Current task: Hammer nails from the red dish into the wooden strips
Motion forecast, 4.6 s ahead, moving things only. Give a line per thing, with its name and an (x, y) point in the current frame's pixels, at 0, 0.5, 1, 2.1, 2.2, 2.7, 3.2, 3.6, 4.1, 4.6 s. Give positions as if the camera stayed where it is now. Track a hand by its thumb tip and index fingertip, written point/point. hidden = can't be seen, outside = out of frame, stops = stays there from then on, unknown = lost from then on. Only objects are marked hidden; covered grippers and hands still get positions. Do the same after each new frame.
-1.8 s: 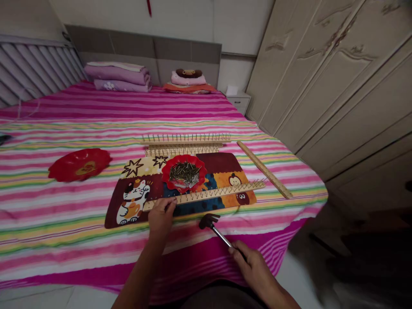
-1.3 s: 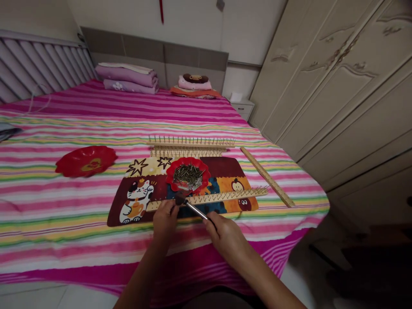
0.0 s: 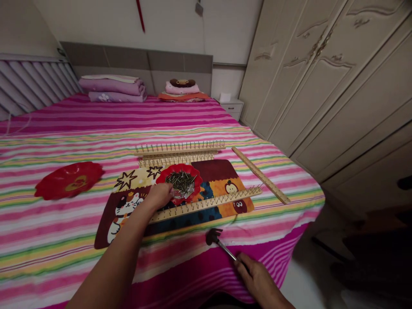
claw hammer: (229, 252) (228, 253) (229, 254) (229, 256) (229, 256) (194, 229) (210, 239) (231, 252) stops
small metal nail: hidden hidden (169, 194) (163, 214) (164, 214) (166, 216) hidden hidden hidden hidden
left hand: (172, 193)/(172, 196) (172, 195)/(174, 197) (168, 196)/(167, 194) (162, 215)/(161, 214) (162, 216)/(162, 215) (163, 218)/(165, 217) (163, 219)/(165, 218) (172, 198)/(173, 198) (174, 195)/(175, 199) (165, 200)/(162, 202)
right hand: (236, 260)/(237, 270) (235, 260)/(235, 268) (234, 260)/(234, 268) (234, 262)/(234, 268) (234, 263)/(234, 269) (200, 236)/(199, 241) (217, 247)/(218, 255) (238, 261)/(240, 272) (236, 258)/(241, 271) (236, 259)/(238, 269)

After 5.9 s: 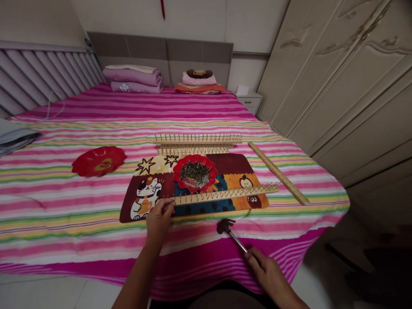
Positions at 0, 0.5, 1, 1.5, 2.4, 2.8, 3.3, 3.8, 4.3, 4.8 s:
claw hammer: (240, 245) (196, 210) (235, 242) (240, 242) (239, 242) (238, 242) (239, 243) (238, 244) (195, 212) (228, 237)
small metal nail: hidden hidden hidden hidden (191, 180) (173, 184) (164, 199) (169, 201) (169, 202) hidden
left hand: (174, 202)/(173, 201) (173, 205)/(174, 202) (171, 201)/(171, 198) (189, 183)/(190, 184) (189, 180)/(187, 184) (174, 184)/(171, 185) (164, 200)/(161, 199) (168, 202)/(166, 201) (168, 204)/(168, 203) (166, 205)/(164, 202)
right hand: (245, 252)/(244, 259) (203, 218)/(203, 224) (242, 251)/(244, 261) (247, 249)/(251, 261) (246, 249)/(251, 261) (245, 249)/(247, 261) (244, 251)/(246, 261) (243, 252)/(245, 262) (201, 218)/(202, 226) (236, 244)/(235, 251)

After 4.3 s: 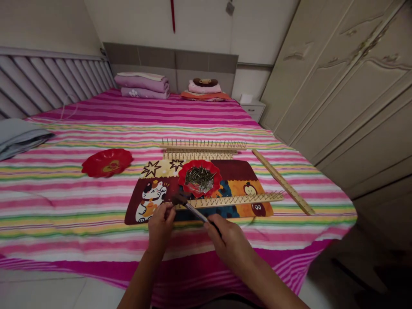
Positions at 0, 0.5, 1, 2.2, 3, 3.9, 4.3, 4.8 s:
claw hammer: (201, 216) (232, 244) (247, 252) (245, 252) (226, 243) (243, 249) (249, 253) (249, 251)
left hand: (173, 208)/(173, 207) (171, 208)/(170, 205) (194, 186)/(194, 188) (167, 204)/(164, 202) (168, 208)/(168, 208) (165, 207)/(164, 206) (192, 185)/(192, 186) (191, 187)/(192, 187)
right hand: (207, 223)/(208, 231) (241, 252)/(239, 260) (254, 259)/(257, 271) (251, 261)/(252, 271) (233, 252)/(232, 260) (250, 259)/(251, 269) (257, 261)/(259, 273) (256, 259)/(258, 272)

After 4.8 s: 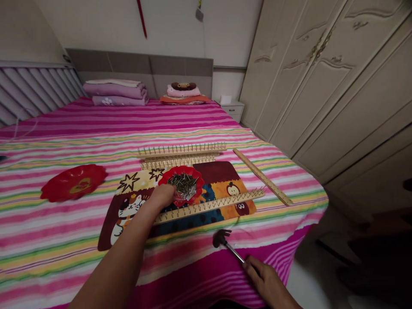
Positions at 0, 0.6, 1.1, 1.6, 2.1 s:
small metal nail: hidden (166, 197) (135, 222) (140, 222) (142, 222)
left hand: (173, 197)/(174, 197) (163, 197)/(166, 198) (132, 225)/(132, 219) (139, 224)/(138, 220) (140, 221)/(140, 218)

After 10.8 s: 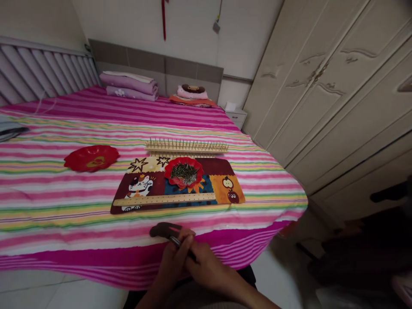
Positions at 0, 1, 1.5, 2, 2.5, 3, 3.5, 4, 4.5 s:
claw hammer: (183, 247) (226, 246) (225, 244) (226, 244) (226, 245) (231, 241) (241, 230) stops
left hand: (190, 238)/(192, 234) (168, 265)/(174, 261) (167, 266)/(171, 266) (167, 267)/(171, 265) (166, 268)/(169, 270) (168, 270)/(173, 271) (179, 211)/(179, 210) (188, 175)/(191, 173) (184, 166)/(187, 166)
right hand: (183, 258)/(174, 250) (221, 250)/(225, 256) (221, 248)/(226, 252) (222, 248)/(226, 251) (223, 249)/(227, 253) (226, 245)/(230, 250) (236, 230)/(238, 237) stops

